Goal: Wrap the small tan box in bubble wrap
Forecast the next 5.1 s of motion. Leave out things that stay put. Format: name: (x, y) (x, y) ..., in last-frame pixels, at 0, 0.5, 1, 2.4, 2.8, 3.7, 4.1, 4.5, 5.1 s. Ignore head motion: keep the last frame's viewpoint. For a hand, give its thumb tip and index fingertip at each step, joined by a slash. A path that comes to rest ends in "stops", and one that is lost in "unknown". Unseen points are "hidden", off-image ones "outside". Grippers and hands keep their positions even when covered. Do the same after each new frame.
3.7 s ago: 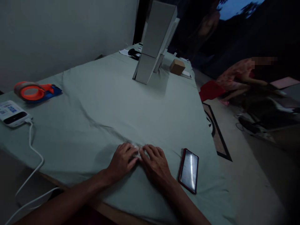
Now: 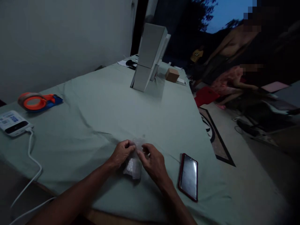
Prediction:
small tan box: (134, 168) (133, 167) (137, 165) (139, 161) (137, 162) (168, 150) stops
clear bubble wrap sheet: (134, 162) (141, 158) (141, 158) (142, 152) (137, 165) (136, 160) (137, 160) (134, 158) (134, 159)
left hand: (136, 147)/(136, 148) (136, 140)/(133, 144) (137, 150)/(131, 140) (130, 164)/(137, 148) (124, 172)/(128, 167) (130, 175)/(137, 153) (131, 178)/(135, 157) (134, 185)/(139, 165) (137, 190)/(141, 170)
right hand: (140, 150)/(142, 146) (150, 145)/(149, 149) (150, 147)/(146, 145) (145, 172)/(141, 165) (145, 172)/(145, 172) (165, 152)/(169, 144) (159, 157)/(161, 148) (144, 171)/(142, 156) (166, 153)/(169, 144)

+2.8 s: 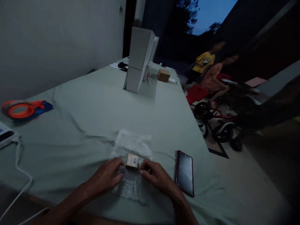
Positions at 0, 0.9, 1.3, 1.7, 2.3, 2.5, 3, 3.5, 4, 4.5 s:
small tan box: (133, 162) (162, 147) (159, 147) (159, 147) (160, 147) (161, 147) (137, 159) (133, 160) stops
clear bubble wrap sheet: (132, 165) (131, 160) (132, 160) (128, 158) (129, 160) stops
left hand: (120, 174)/(124, 168) (127, 176)/(132, 154) (128, 179)/(131, 157) (131, 185)/(135, 165) (134, 190)/(137, 170) (134, 191)/(137, 170) (124, 177)/(129, 164) (123, 179)/(128, 156) (110, 192)/(125, 172) (117, 175)/(121, 177)
right hand: (141, 171)/(140, 172) (159, 150)/(163, 142) (153, 155)/(154, 145) (140, 171)/(138, 156) (160, 151)/(163, 142) (158, 151)/(161, 142) (139, 165)/(139, 153) (136, 166)/(134, 154) (138, 169)/(138, 152) (140, 169)/(140, 151)

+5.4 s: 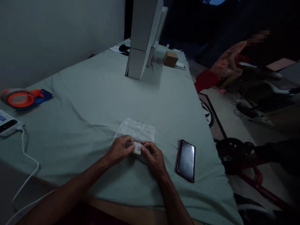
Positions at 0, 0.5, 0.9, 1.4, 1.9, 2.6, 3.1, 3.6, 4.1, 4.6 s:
small tan box: (137, 149) (136, 153) (135, 152) (132, 150) (132, 151) (137, 154) stops
clear bubble wrap sheet: (136, 138) (135, 140) (135, 138) (133, 139) (132, 139) (139, 140) (141, 144) stops
left hand: (133, 145)/(133, 146) (131, 148)/(132, 148) (131, 148)/(133, 147) (121, 145)/(121, 136) (121, 144)/(118, 147) (130, 156)/(137, 155) (136, 156)/(138, 154) (135, 158)/(139, 153) (137, 158)/(138, 154) (139, 159)/(139, 150)
right hand: (143, 148)/(143, 150) (143, 149)/(143, 151) (137, 156)/(135, 153) (134, 156)/(131, 149) (134, 156)/(129, 149) (146, 156)/(140, 153) (150, 157)/(156, 145) (145, 150)/(151, 140) stops

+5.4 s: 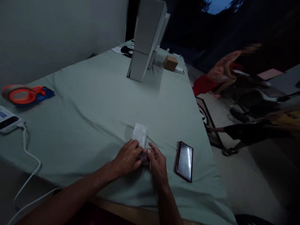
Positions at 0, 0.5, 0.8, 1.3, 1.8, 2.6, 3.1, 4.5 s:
clear bubble wrap sheet: (141, 142) (140, 141) (140, 141) (140, 142) (140, 143) (142, 145) (142, 143) (139, 150)
left hand: (140, 158)/(142, 154) (138, 156)/(141, 145) (137, 156)/(142, 146) (138, 155)/(141, 145) (138, 157)/(143, 144) (139, 157)/(145, 150) (138, 157)/(144, 152) (136, 155)/(138, 139)
right hand: (148, 149)/(148, 142) (144, 159)/(144, 144) (144, 160)/(146, 144) (142, 164)/(144, 149) (149, 156)/(152, 145) (147, 153)/(145, 142) (145, 139)/(148, 133) (144, 148)/(141, 150)

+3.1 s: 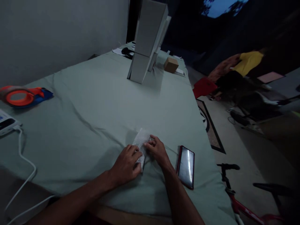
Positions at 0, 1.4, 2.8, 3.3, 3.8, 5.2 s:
small tan box: (140, 160) (137, 157) (140, 152) (141, 151) (141, 153) (137, 153)
clear bubble wrap sheet: (142, 148) (138, 155) (140, 150) (141, 149) (141, 151) (138, 152)
left hand: (138, 163)/(143, 157) (135, 160)/(137, 143) (138, 146)/(138, 134) (138, 145)/(138, 133) (139, 145)/(139, 133) (135, 152)/(139, 148)
right hand: (144, 143)/(147, 136) (143, 153)/(140, 154) (143, 151)/(144, 142) (144, 151)/(146, 139) (144, 141)/(142, 143) (141, 156)/(139, 149)

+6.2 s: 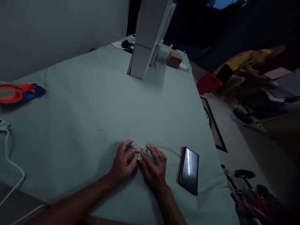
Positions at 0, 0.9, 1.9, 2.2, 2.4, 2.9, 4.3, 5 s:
small tan box: (137, 154) (143, 155) (141, 163) (143, 157) stops
clear bubble wrap sheet: (137, 153) (141, 153) (142, 152) (144, 148) (142, 149) (142, 149) (143, 142) (144, 156)
left hand: (135, 156)/(139, 151) (134, 156)/(139, 152) (136, 162)/(137, 144) (136, 155)/(138, 145) (136, 152)/(138, 143) (133, 147)/(133, 137) (128, 126)/(128, 120) (131, 165)/(128, 166)
right hand: (143, 158)/(140, 152) (146, 158)/(145, 146) (153, 128)/(150, 132) (157, 121)/(153, 124) (163, 130)/(160, 128) (157, 137)/(154, 142) (164, 142)/(160, 144) (151, 171)/(149, 180)

